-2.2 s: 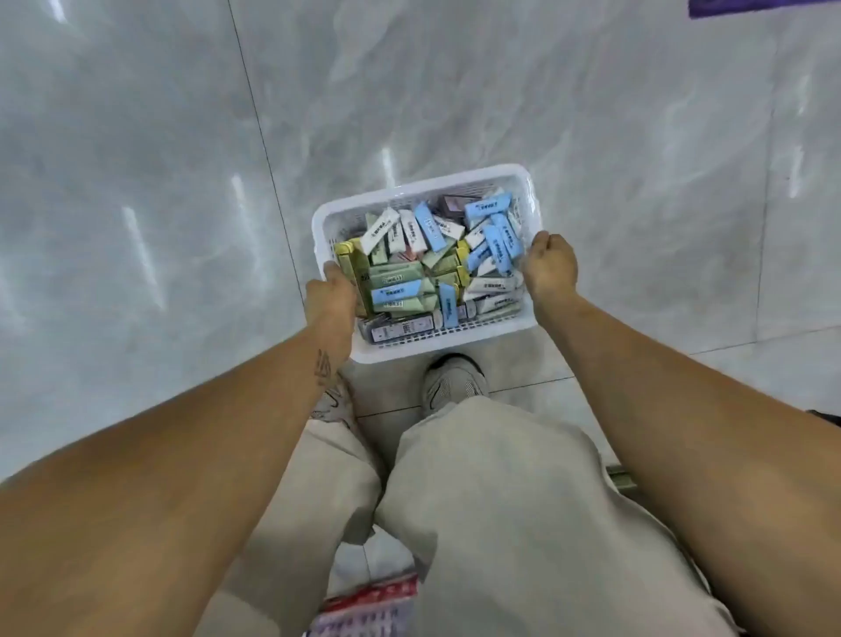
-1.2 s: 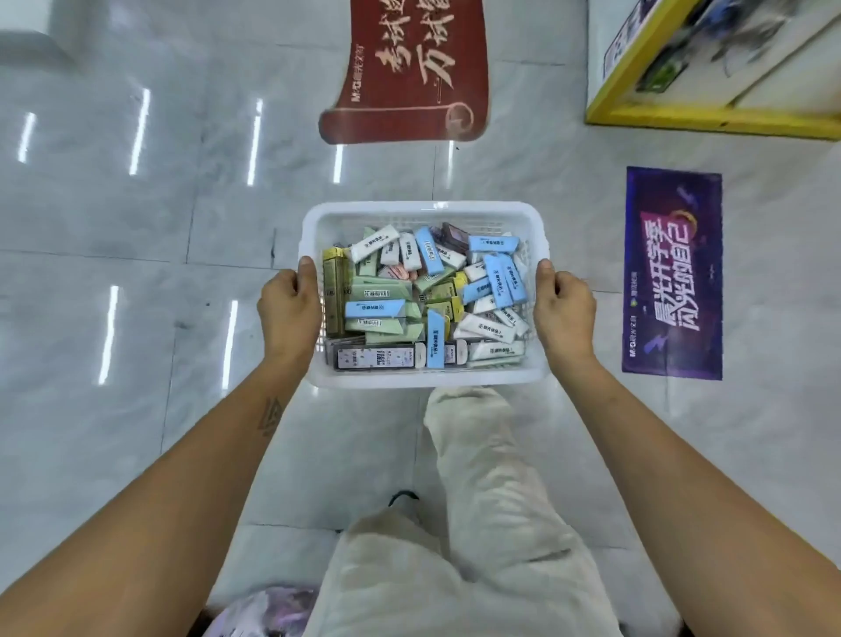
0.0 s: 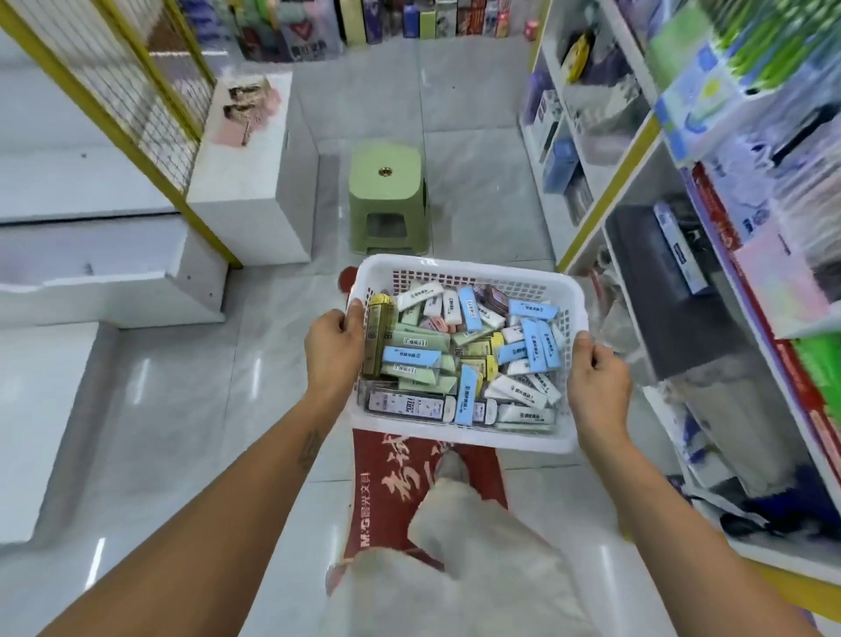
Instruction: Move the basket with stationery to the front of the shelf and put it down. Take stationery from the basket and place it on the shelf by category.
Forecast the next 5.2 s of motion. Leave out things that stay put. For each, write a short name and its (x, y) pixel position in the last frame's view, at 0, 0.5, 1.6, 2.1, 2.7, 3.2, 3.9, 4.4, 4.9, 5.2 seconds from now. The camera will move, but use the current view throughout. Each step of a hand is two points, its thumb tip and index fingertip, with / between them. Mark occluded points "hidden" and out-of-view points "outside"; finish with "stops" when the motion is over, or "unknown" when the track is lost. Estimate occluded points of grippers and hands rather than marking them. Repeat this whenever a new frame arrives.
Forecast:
white plastic basket of stationery: (465, 353) (482, 153) (535, 78) (517, 133) (510, 183) (516, 193) (503, 220) stops
left hand: (355, 298)/(353, 337) (415, 64)/(407, 88) outside/(516, 6) (525, 74)/(510, 74) (511, 130)/(498, 136) (514, 142)/(509, 144) (500, 181)/(506, 177) (485, 206)/(514, 203) (491, 206)/(509, 202) (492, 207)/(505, 207)
right hand: (585, 331)/(568, 369) (573, 117)/(555, 141) (583, 76)/(565, 85) (541, 138)/(524, 137) (524, 192)/(510, 196) (528, 198)/(520, 206) (508, 229)/(510, 234) (499, 217)/(512, 220) (498, 213)/(515, 213) (496, 212)/(511, 212)

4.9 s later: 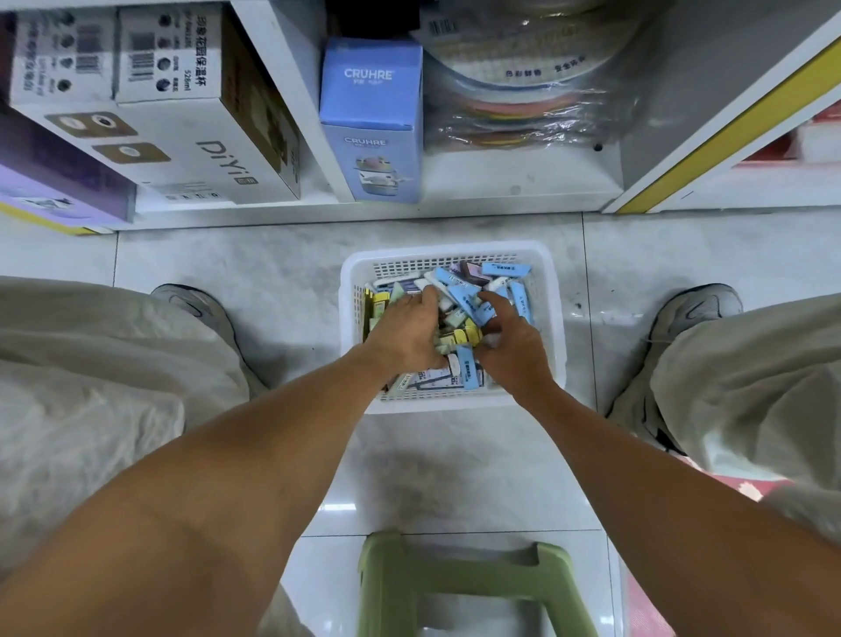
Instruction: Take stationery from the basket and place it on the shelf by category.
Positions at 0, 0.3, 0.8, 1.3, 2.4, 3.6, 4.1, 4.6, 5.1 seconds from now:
handful of lead cases and green erasers: hidden (448, 332) (448, 308) (451, 279) outside outside outside outside outside
left hand: (443, 363)/(431, 306) (444, 358)/(441, 319) (453, 332)/(451, 305) (467, 281)/(465, 267) unknown
right hand: (479, 346)/(482, 296) (479, 351)/(477, 307) (513, 324)/(514, 286) (517, 311)/(512, 281) unknown

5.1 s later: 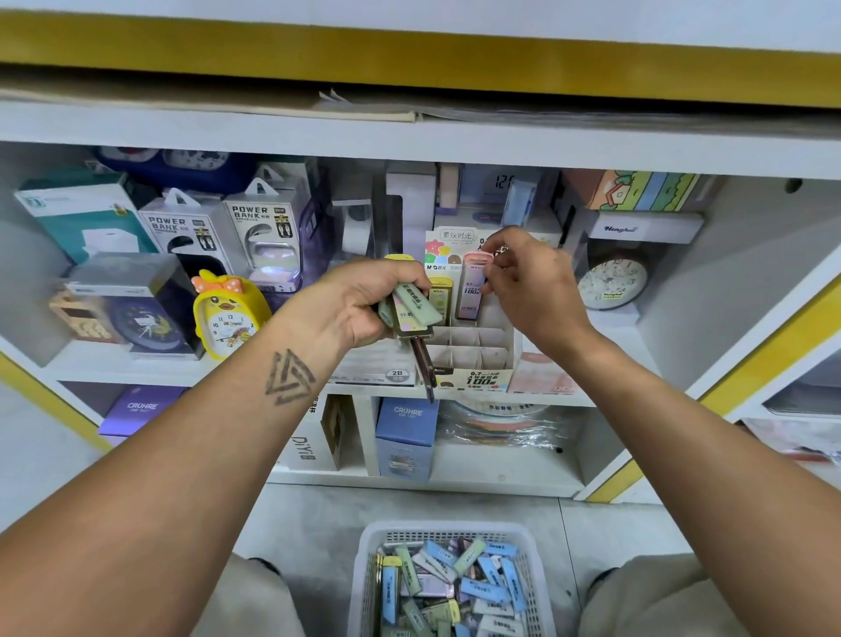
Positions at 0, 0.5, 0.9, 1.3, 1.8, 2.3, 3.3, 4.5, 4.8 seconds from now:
handful of lead cases and green erasers: (411, 313) (411, 309) (405, 300) (385, 302) (407, 306) (390, 310) (388, 309) (399, 318) (404, 320)
pink-capped pencil lead case: (472, 288) (467, 303) hidden hidden hidden (463, 302) (463, 302) (463, 302) hidden
pink-capped pencil lead case: hidden hidden (445, 347) (472, 299) (470, 305) (495, 294) (464, 300) hidden hidden
pink-capped pencil lead case: hidden hidden (437, 349) (458, 302) (452, 311) (431, 312) (431, 314) (477, 291) (467, 305)
pale green eraser: (418, 305) (418, 300) (412, 293) (392, 298) (415, 321) (394, 318) (393, 318) (406, 328) (410, 326)
left hand: (429, 293)/(423, 282) (428, 288)/(422, 279) (424, 277)/(423, 272) (401, 280)/(400, 271) (450, 294)/(439, 280) (427, 292)/(417, 284) (424, 292)/(413, 282) (439, 300)/(431, 297) (452, 288)/(440, 293)
right hand: (494, 265)/(484, 253) (490, 276)/(476, 267) (433, 317)/(422, 324) (468, 307)/(465, 290) (456, 284)/(468, 288) (488, 281)/(500, 262) (497, 295)/(479, 285) (495, 266)/(484, 260) (478, 284)/(477, 282)

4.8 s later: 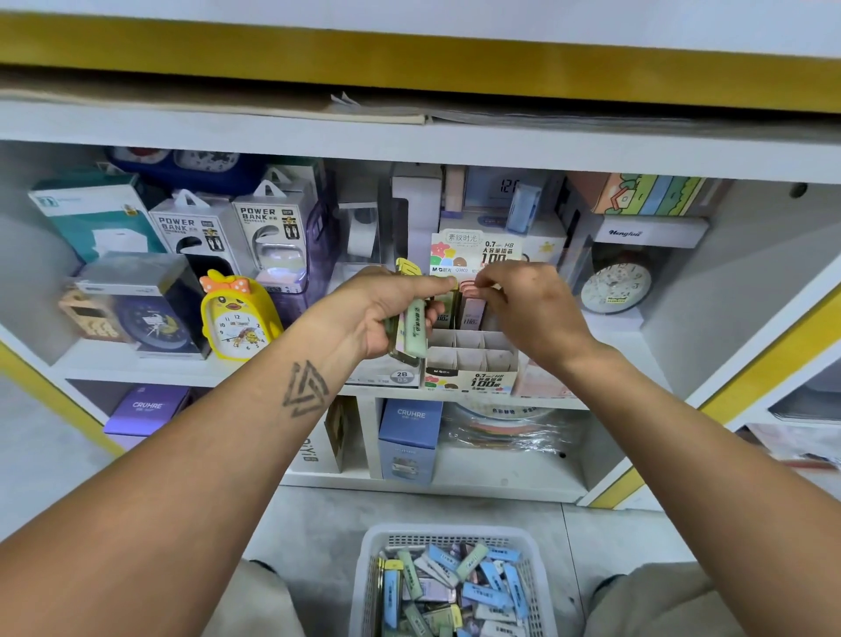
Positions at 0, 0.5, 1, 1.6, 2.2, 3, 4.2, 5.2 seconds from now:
handful of lead cases and green erasers: (410, 322) (422, 328) (410, 316) (321, 310) (262, 315) (296, 297) (276, 289) (269, 301)
pale green eraser: (415, 327) (429, 322) (468, 287) (412, 299) (332, 341) hidden (331, 355) (331, 355)
pale green eraser: hidden hidden hidden hidden hidden (307, 337) (344, 308) (333, 331)
left hand: (458, 290)/(445, 295) (452, 258)/(460, 285) (450, 280)/(451, 295) (357, 291)/(348, 292) (286, 285)/(291, 286) (305, 253)/(322, 270) (275, 252)/(283, 259) (270, 264)/(284, 273)
right hand: (483, 287)/(482, 285) (428, 309)/(434, 283) (493, 273)/(490, 266) (435, 288)/(430, 276) (337, 329)/(330, 317) (326, 319)/(307, 309) (351, 346)/(337, 263) (351, 321)/(331, 315)

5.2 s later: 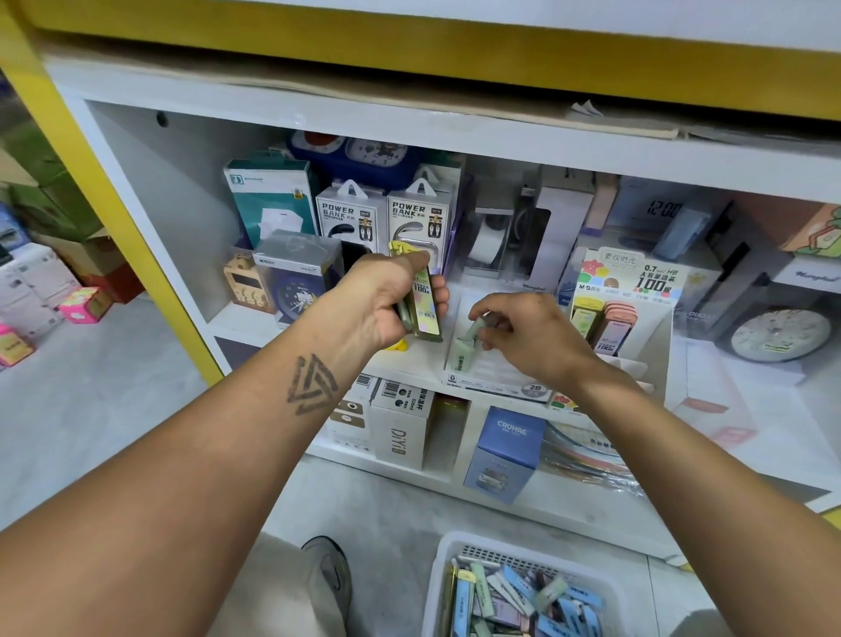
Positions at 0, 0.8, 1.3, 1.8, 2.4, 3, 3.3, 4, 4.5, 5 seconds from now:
handful of lead cases and green erasers: (420, 296) (439, 301) (450, 303) (432, 306) (425, 317) (422, 322) (420, 324) (449, 314) hidden hidden
pale green eraser: hidden (430, 301) (461, 298) (478, 298) (510, 302) (472, 324) (475, 322) (472, 329) stops
yellow-capped pencil lead case: hidden hidden hidden hidden (425, 317) (426, 322) (424, 324) (462, 315) (588, 297) (589, 329)
yellow-capped pencil lead case: hidden hidden hidden hidden hidden (415, 322) (413, 324) (436, 305) (493, 296) (549, 321)
left hand: (427, 260)/(439, 271) (442, 256)/(451, 267) (433, 262)/(443, 259) (478, 295)/(470, 286) (451, 289)/(453, 287) (419, 300)/(438, 300) (416, 302)/(435, 300) (464, 308)/(480, 297) (522, 283)/(528, 291) (572, 317)/(585, 304)
right hand: (489, 327)/(470, 318) (473, 298)/(464, 292) (495, 310)/(491, 314) (491, 315)/(494, 310) (520, 296)/(516, 293) (484, 322)/(474, 318) (488, 321)/(480, 311) (490, 299)/(480, 287) (610, 267)/(616, 254) (611, 305)/(602, 304)

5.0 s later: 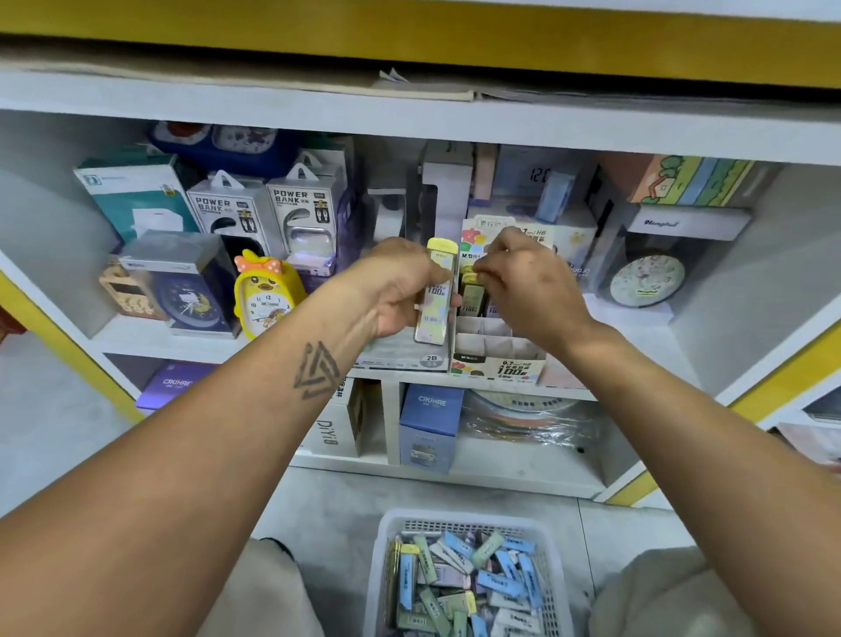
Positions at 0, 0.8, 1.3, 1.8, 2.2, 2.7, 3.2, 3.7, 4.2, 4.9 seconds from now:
yellow-capped pencil lead case: (436, 292) (477, 282) (471, 292) (470, 293) hidden hidden hidden hidden hidden hidden
left hand: (448, 284)/(457, 270) (462, 344)/(452, 320) (444, 347)/(447, 316) (457, 518)/(455, 498) outside/(421, 606) (444, 606)/(433, 534) (447, 627)/(447, 553) (449, 632)/(447, 583) (449, 635)/(447, 598) (459, 620)/(461, 589)
right hand: (487, 269)/(482, 269) (492, 266)/(480, 241) (508, 276)/(486, 268) (519, 541)/(501, 528) outside/(528, 603) (486, 603)/(496, 551) (502, 608)/(508, 554) (505, 601)/(494, 560) (506, 606)/(493, 563) (508, 592)/(495, 575)

